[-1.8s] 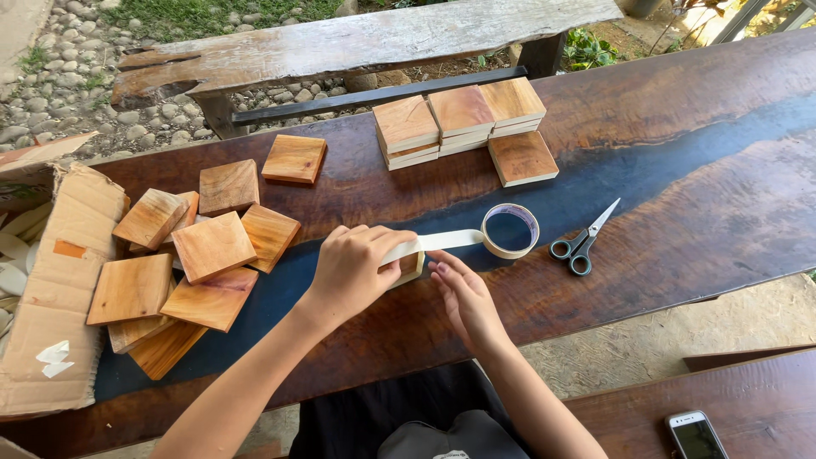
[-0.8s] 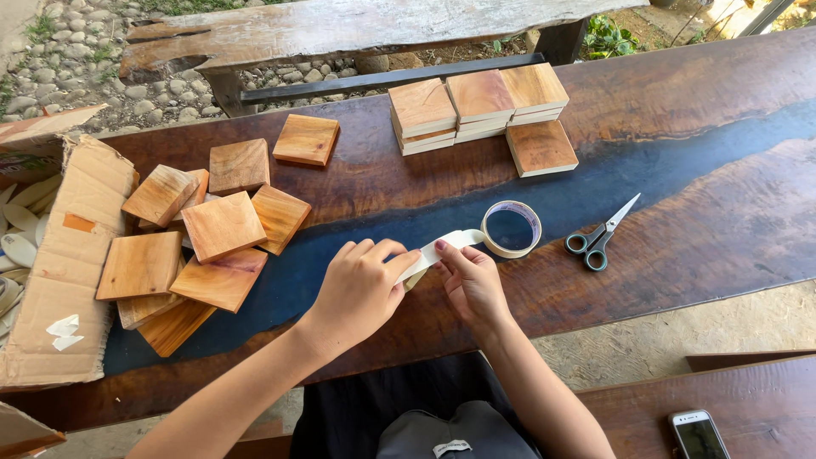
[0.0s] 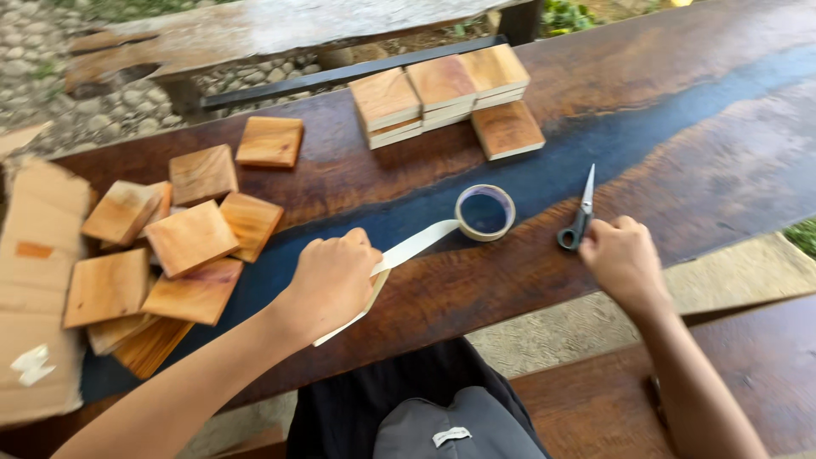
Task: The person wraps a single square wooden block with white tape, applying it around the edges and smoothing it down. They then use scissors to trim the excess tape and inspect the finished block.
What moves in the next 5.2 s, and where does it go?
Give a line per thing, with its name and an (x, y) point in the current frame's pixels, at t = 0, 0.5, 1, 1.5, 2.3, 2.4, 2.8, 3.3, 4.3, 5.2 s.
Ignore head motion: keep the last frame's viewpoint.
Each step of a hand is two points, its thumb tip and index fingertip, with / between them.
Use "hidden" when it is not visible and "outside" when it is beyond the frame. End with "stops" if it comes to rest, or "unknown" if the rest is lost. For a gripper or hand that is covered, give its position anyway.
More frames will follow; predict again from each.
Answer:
square wooden block with white taped edges: (366, 296) (373, 289) (372, 293) (368, 294) (363, 298) (362, 299) (362, 299) (358, 300) (336, 237) (361, 179)
black-handled scissors: (584, 214) (591, 226) (483, 322) (425, 335) (394, 313) (394, 313) (395, 312) (395, 308) (352, 327) (396, 363)
left hand: (360, 280)/(375, 270) (366, 287)/(375, 274) (359, 286)/(373, 270) (357, 291)/(374, 274) (357, 301)/(364, 288) (364, 303)/(369, 285) (369, 304)/(369, 290) (355, 298)/(361, 288) (333, 225)/(329, 194) (342, 166)/(328, 147)
right hand: (585, 243)/(595, 241) (579, 249)/(602, 241) (505, 377)/(476, 359) (423, 364)/(422, 373) (390, 351)/(404, 348) (389, 351)/(404, 349) (391, 349)/(402, 351) (390, 343)/(404, 345) (377, 316)/(336, 371) (427, 415)/(415, 369)

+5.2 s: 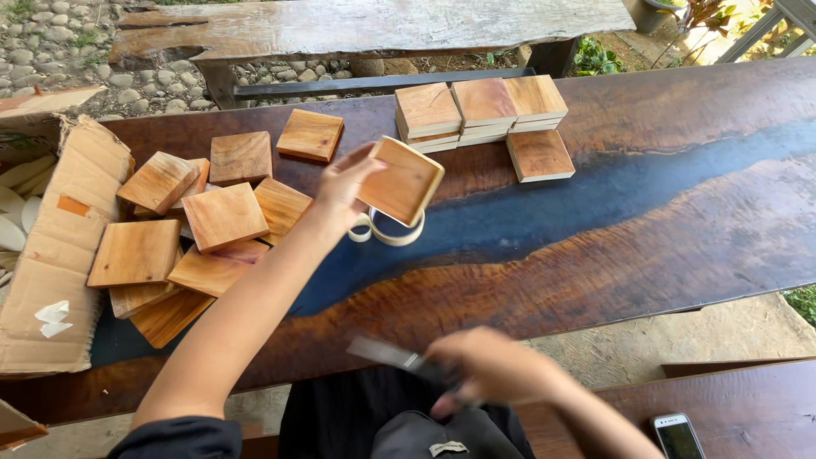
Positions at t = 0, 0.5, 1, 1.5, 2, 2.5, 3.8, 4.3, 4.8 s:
square wooden block with white taped edges: (400, 181) (392, 209) (397, 228) (391, 230) (404, 221) (392, 198) (383, 193) (389, 197) (382, 199)
black-handled scissors: (414, 363) (532, 200) (534, 208) stops
left hand: (385, 166)/(373, 146) (371, 199)/(356, 162) (366, 208)/(364, 196) (360, 207)/(361, 202) (376, 231)/(368, 177) (381, 246)/(347, 168) (380, 220)/(332, 175) (382, 224)/(334, 179) (378, 225)/(321, 187)
right hand: (439, 420)/(429, 373) (535, 204)/(545, 186) (402, 225)/(418, 183) (398, 232)/(411, 194) (414, 215)/(438, 176) (441, 222)/(435, 188) (406, 218)/(407, 195) (423, 213)/(416, 198) (428, 220)/(421, 198)

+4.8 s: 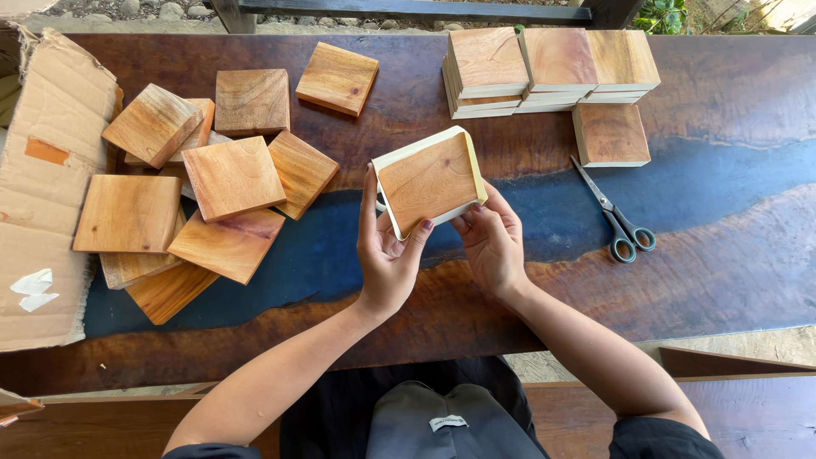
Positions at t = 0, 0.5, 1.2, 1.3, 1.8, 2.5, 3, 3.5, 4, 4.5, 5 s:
square wooden block with white taped edges: (428, 181) (434, 174) (454, 165) (456, 165) (482, 154) (476, 156) (463, 164) (457, 169) (455, 170) (467, 166) (464, 192)
left hand: (425, 220)/(359, 166) (423, 215)/(369, 159) (414, 199)/(397, 160) (413, 192)/(398, 157) (421, 195)/(426, 165) (449, 209)/(425, 161) (428, 197)/(415, 186) (435, 204)/(410, 193) (443, 206)/(406, 194) (445, 216)/(418, 190) (453, 239)/(425, 156)
right hand: (476, 209)/(469, 179) (460, 208)/(465, 180) (470, 203)/(482, 187) (469, 204)/(484, 189) (498, 189)/(505, 173) (493, 191)/(502, 176) (464, 204)/(491, 183) (470, 202)/(484, 172) (485, 200)/(489, 173) (500, 193)/(503, 164) (517, 187)/(530, 170)

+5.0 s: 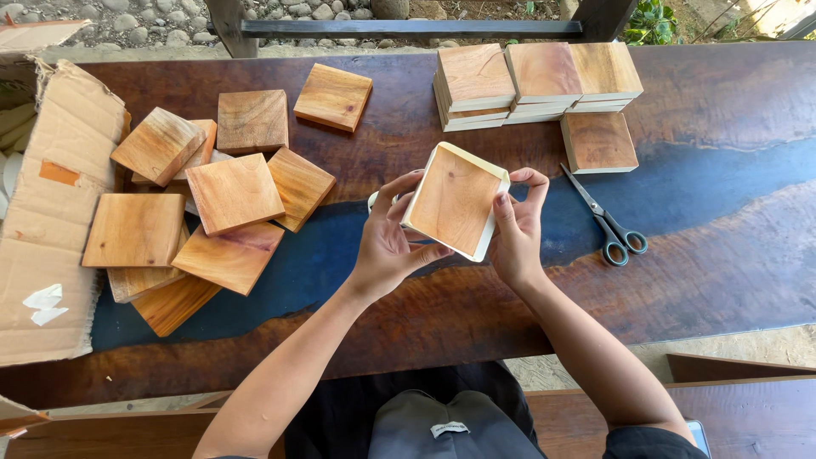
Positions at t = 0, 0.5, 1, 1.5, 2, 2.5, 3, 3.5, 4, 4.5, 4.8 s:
square wooden block with white taped edges: (455, 200) (425, 178) (424, 180) (424, 183) (425, 185) (427, 185) (428, 185) (444, 173) (443, 176) (437, 180) (431, 184)
left hand: (444, 246)/(416, 167) (426, 224)/(380, 166) (429, 225)/(382, 175) (431, 228)/(382, 182) (427, 220)/(383, 192) (426, 221)/(386, 198) (412, 217)/(384, 195) (416, 216)/(398, 176) (401, 210)/(390, 176) (443, 228)/(388, 175) (435, 219)/(408, 187)
right hand: (506, 194)/(518, 178) (450, 227)/(464, 209) (454, 219)/(474, 194) (451, 217)/(461, 185) (434, 226)/(461, 183) (461, 205)/(465, 177) (463, 210)/(469, 183) (474, 202)/(478, 181) (468, 209)/(475, 196) (463, 212)/(471, 196) (457, 211)/(464, 195)

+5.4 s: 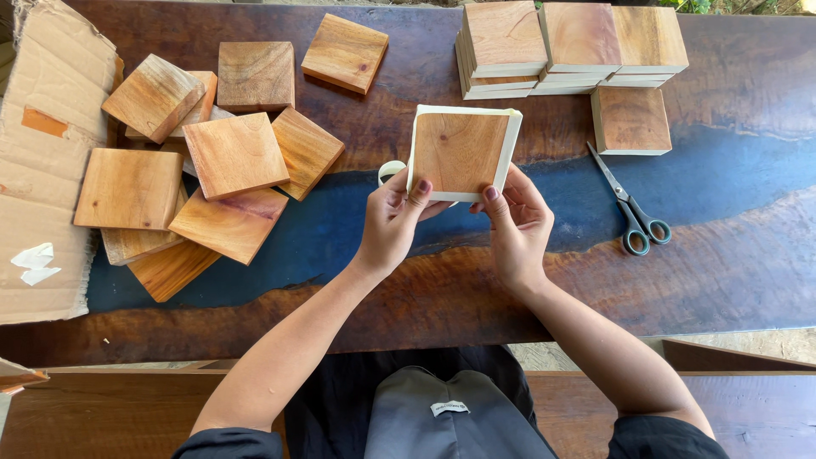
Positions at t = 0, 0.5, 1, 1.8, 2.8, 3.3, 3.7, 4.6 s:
square wooden block with white taped edges: (463, 153) (456, 155) (476, 164) (443, 151) (440, 160) (444, 161) (451, 156) (453, 155)
left hand: (430, 178)/(437, 157) (450, 197)/(437, 159) (469, 231)/(408, 128) (445, 202)/(390, 131) (449, 198)/(421, 162) (446, 194)/(427, 168) (439, 186)/(435, 165) (443, 192)/(425, 148)
right hand: (490, 186)/(499, 157) (468, 190)/(498, 150) (539, 178)/(535, 162) (465, 206)/(486, 178) (469, 191)/(481, 157) (454, 193)/(475, 154) (478, 181)/(482, 153) (466, 190)/(487, 152)

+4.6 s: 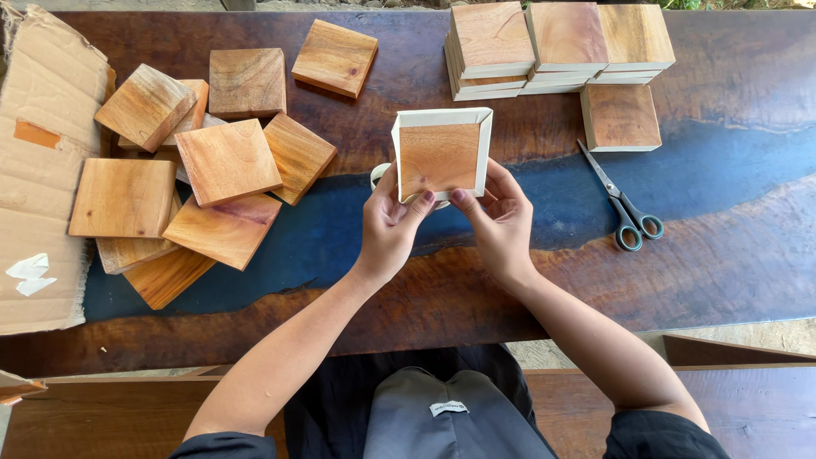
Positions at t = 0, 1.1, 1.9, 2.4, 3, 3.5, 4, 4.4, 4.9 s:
square wooden block with white taped edges: (441, 156) (455, 151) (441, 147) (445, 148) (473, 156) (437, 153) (447, 158) stops
left hand: (432, 192)/(413, 149) (424, 197)/(418, 146) (400, 182)/(394, 144) (392, 175)/(380, 186) (432, 199)/(430, 188) (433, 199)/(394, 124) (443, 203)/(395, 144) (430, 188)/(400, 148) (428, 190)/(403, 151)
right hand: (455, 190)/(475, 152) (491, 171)/(490, 146) (468, 190)/(494, 153) (459, 199)/(484, 166) (523, 174)/(523, 152) (435, 221)/(499, 127) (461, 192)/(477, 146) (459, 191)/(471, 145) (463, 189)/(479, 145)

